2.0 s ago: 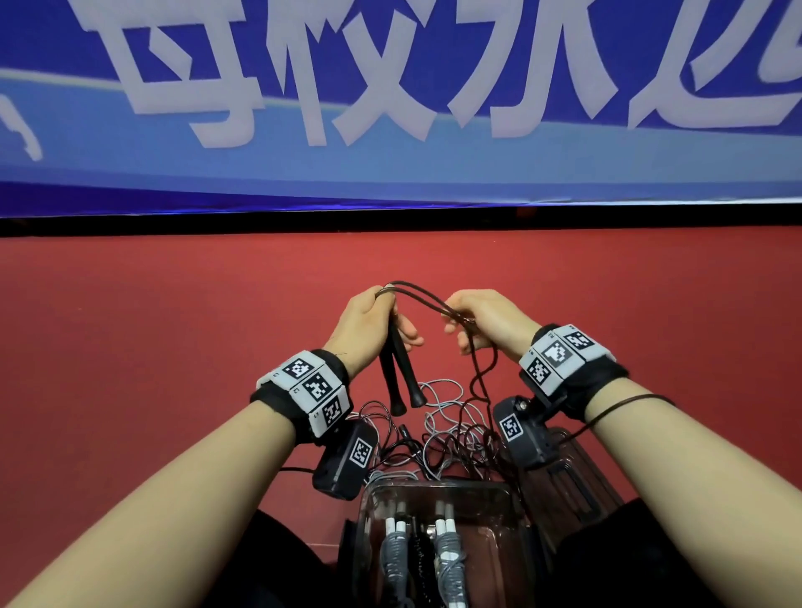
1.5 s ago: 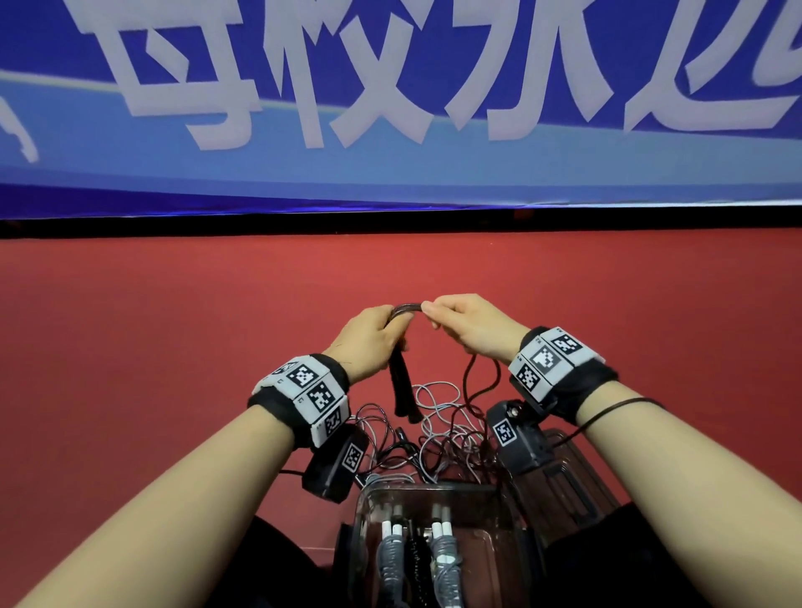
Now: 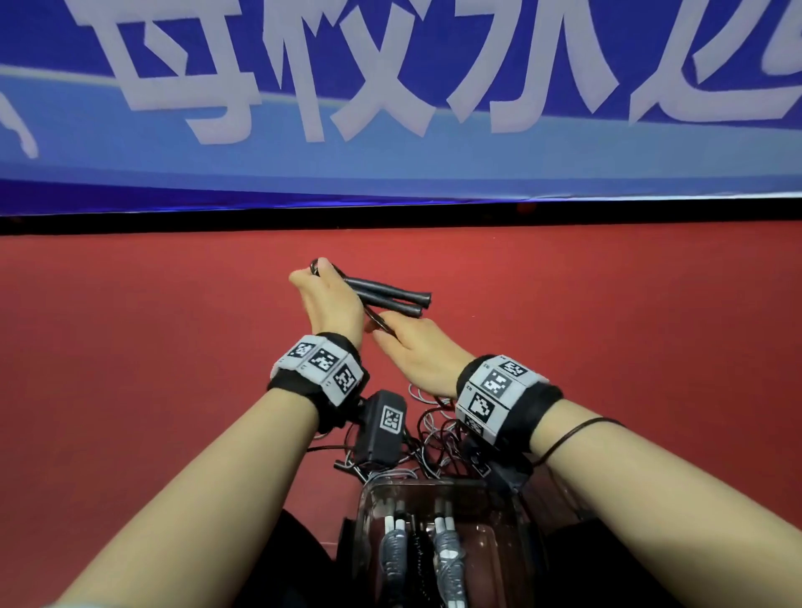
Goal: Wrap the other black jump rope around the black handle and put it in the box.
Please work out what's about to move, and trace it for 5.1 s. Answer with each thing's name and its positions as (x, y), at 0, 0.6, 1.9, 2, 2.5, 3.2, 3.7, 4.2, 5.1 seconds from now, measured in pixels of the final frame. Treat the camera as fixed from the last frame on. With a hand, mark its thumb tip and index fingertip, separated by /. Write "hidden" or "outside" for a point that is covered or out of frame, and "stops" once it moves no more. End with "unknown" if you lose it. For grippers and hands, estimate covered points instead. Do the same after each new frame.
black jump rope with black handles: (376, 297) (417, 342) (412, 294) (412, 296) (427, 281) (411, 318) (408, 316) (384, 294) (429, 336)
left hand: (319, 260)/(325, 271) (398, 290)/(389, 304) (362, 299)/(373, 304) (357, 285)/(362, 293) (379, 266)/(376, 272) (398, 297)/(397, 336) (393, 312)/(392, 331) (368, 290)/(360, 299) (442, 340)/(409, 350)
right hand: (375, 330)/(377, 342) (411, 291)/(417, 302) (399, 315)/(394, 345) (394, 307)/(400, 341) (401, 282)/(430, 323) (386, 343)/(416, 373) (384, 338)/(418, 365) (392, 331)/(412, 344) (422, 292)/(437, 307)

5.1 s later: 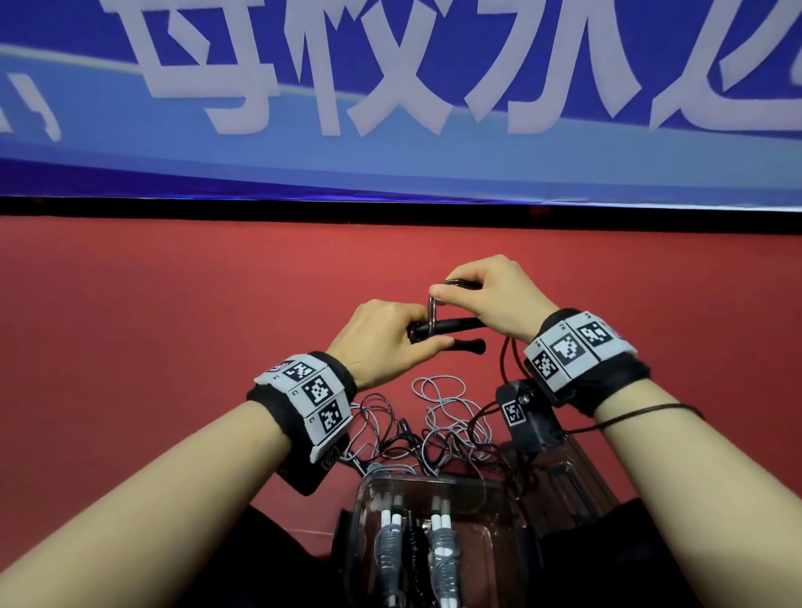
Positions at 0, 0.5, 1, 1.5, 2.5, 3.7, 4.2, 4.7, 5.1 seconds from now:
black jump rope with black handles: (435, 331) (437, 286) (375, 279) (403, 328) (425, 279) (428, 334) (444, 337) (456, 315) (412, 272)
left hand: (448, 336)/(415, 344) (410, 278)/(432, 268) (350, 252)/(363, 296) (389, 298)/(375, 325) (407, 262)/(414, 293) (413, 306)/(402, 322) (444, 311)/(412, 335) (441, 286)/(443, 281) (381, 245)/(395, 277)
right hand: (430, 287)/(445, 303) (466, 291)/(461, 318) (388, 311)/(402, 344) (407, 304)/(426, 320) (419, 298)/(420, 326) (428, 297)/(433, 305) (444, 295)/(452, 307) (463, 283)/(477, 311) (435, 351)/(439, 345)

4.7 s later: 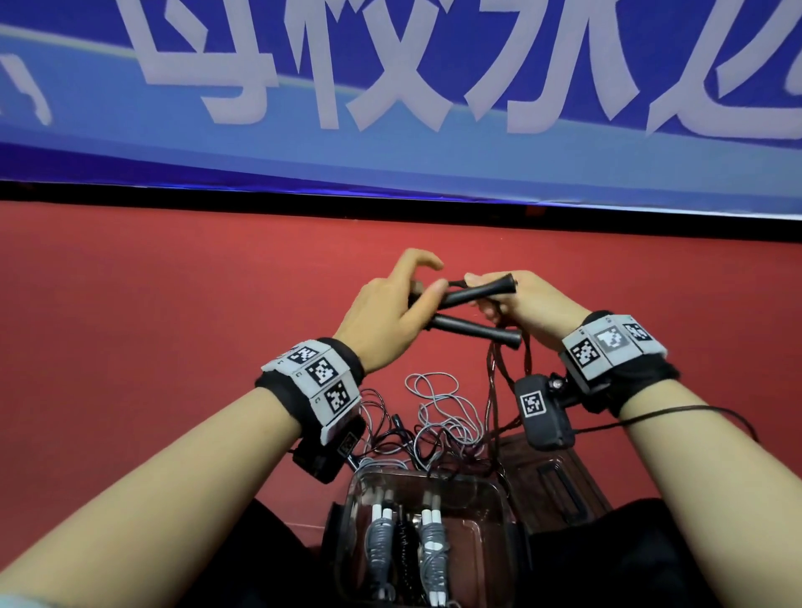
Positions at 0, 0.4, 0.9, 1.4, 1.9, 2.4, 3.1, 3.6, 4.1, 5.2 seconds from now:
black jump rope with black handles: (454, 311) (411, 267) (358, 272) (324, 272) (370, 276) (397, 270) (338, 305) (337, 317) (335, 314) (386, 314)
left hand: (440, 281)/(441, 276) (380, 239)/(393, 272) (273, 230)/(305, 260) (204, 244)/(240, 255) (333, 237)/(360, 251) (370, 241)/(399, 258) (238, 293)/(261, 305) (235, 301)/(246, 328) (223, 307)/(237, 332) (361, 297)/(374, 321)
right hand: (461, 279)/(474, 308) (431, 347)/(435, 341) (511, 288)/(510, 307) (611, 343)/(608, 344) (522, 361)/(526, 374) (433, 386)/(403, 383) (524, 279)/(510, 284) (549, 272)/(537, 269) (571, 262)/(559, 268) (398, 347)/(408, 327)

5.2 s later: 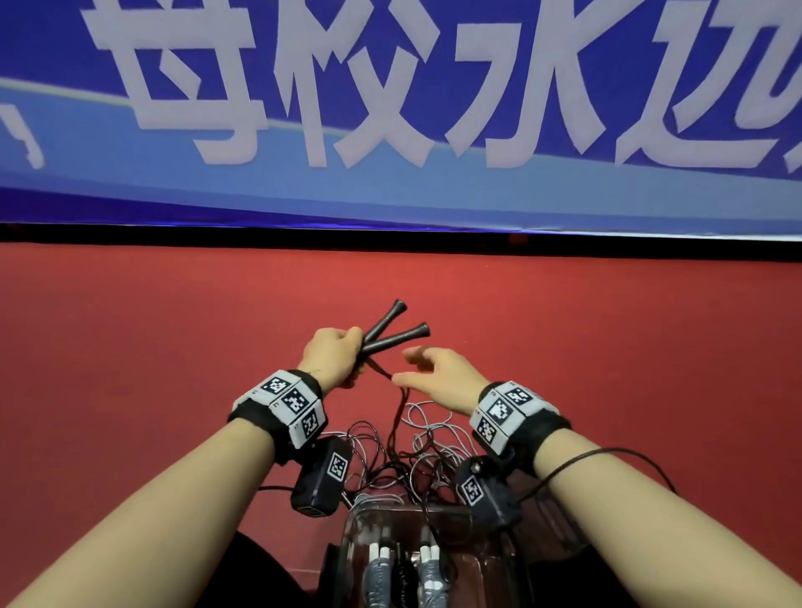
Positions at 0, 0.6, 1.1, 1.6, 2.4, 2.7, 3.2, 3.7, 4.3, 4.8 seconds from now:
black jump rope with black handles: (377, 347) (357, 331) (406, 361) (437, 346) (357, 323) (378, 335) (418, 367) (428, 341) (365, 308) (383, 323)
left hand: (353, 332)/(366, 354) (326, 312)/(337, 340) (393, 330)/(377, 361) (432, 319)/(419, 355) (332, 307)/(348, 331) (361, 317)/(351, 335) (417, 330)/(381, 375) (419, 323)/(422, 311) (346, 286)/(355, 329) (382, 310)/(361, 335)
right hand: (390, 379)/(399, 358) (388, 346)/(391, 355) (398, 327)/(411, 340) (424, 327)/(436, 343) (396, 346)/(395, 347) (389, 343)/(395, 346) (420, 330)/(440, 338) (432, 347)/(430, 362) (392, 341)/(402, 356) (401, 314)/(406, 332)

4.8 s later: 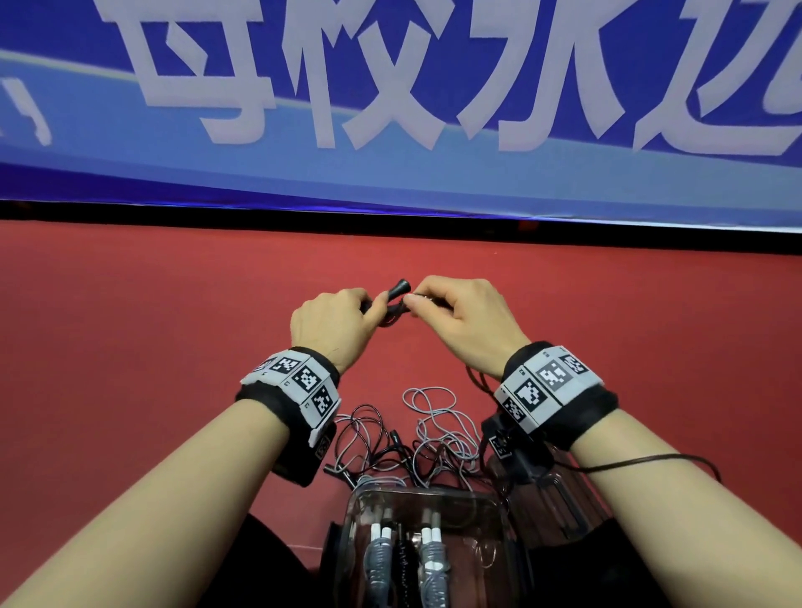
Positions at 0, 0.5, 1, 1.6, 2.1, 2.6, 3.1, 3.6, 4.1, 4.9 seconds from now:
black jump rope with black handles: (390, 306) (429, 340) (429, 331) (384, 298) (390, 316) (414, 341) (424, 344) (416, 310) (382, 295) (387, 291)
left hand: (389, 292)/(366, 317) (429, 328)/(401, 357) (431, 326)/(425, 321) (376, 279)/(382, 306) (378, 294)/(368, 322) (440, 362)/(385, 350) (430, 355)/(410, 356) (420, 311)/(427, 284) (379, 283)/(385, 301) (377, 281)/(388, 295)
right hand: (409, 296)/(413, 315) (433, 297)/(443, 317) (441, 308)/(438, 334) (415, 327)/(414, 342) (398, 320)/(415, 333) (412, 307)/(425, 325) (432, 295)/(443, 317) (425, 310)/(428, 349) (412, 316)/(401, 325) (435, 283)/(447, 297)

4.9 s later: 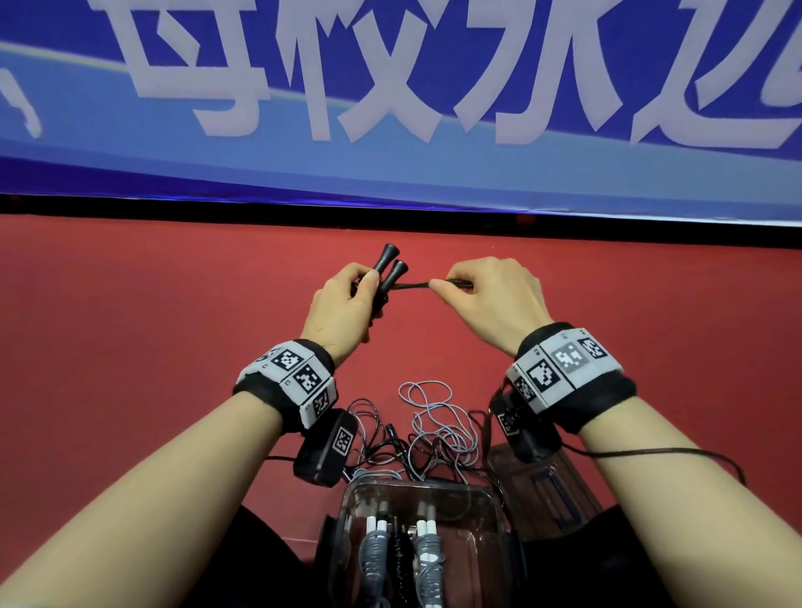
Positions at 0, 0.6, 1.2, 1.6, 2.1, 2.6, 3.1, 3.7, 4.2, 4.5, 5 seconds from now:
black jump rope with black handles: (380, 283) (410, 325) (417, 332) (408, 311) (351, 287) (359, 291) (404, 328) (427, 331) (383, 298) (344, 283) (352, 310)
left hand: (370, 274)/(381, 288) (416, 319)/(389, 340) (427, 337)/(428, 304) (407, 296)/(423, 280) (356, 275)/(358, 273) (360, 280)/(364, 292) (426, 340)/(398, 328) (437, 321)/(431, 327) (384, 273)/(396, 287) (338, 258)/(349, 281) (371, 301)/(355, 303)
right hand: (428, 275)/(440, 290) (411, 292)/(427, 308) (433, 288)/(450, 319) (424, 296)/(424, 339) (409, 301)/(406, 314) (404, 300)/(401, 310) (411, 298)/(422, 313) (429, 295)/(435, 317) (411, 309)/(392, 328) (403, 340)/(385, 334) (387, 321)/(383, 332)

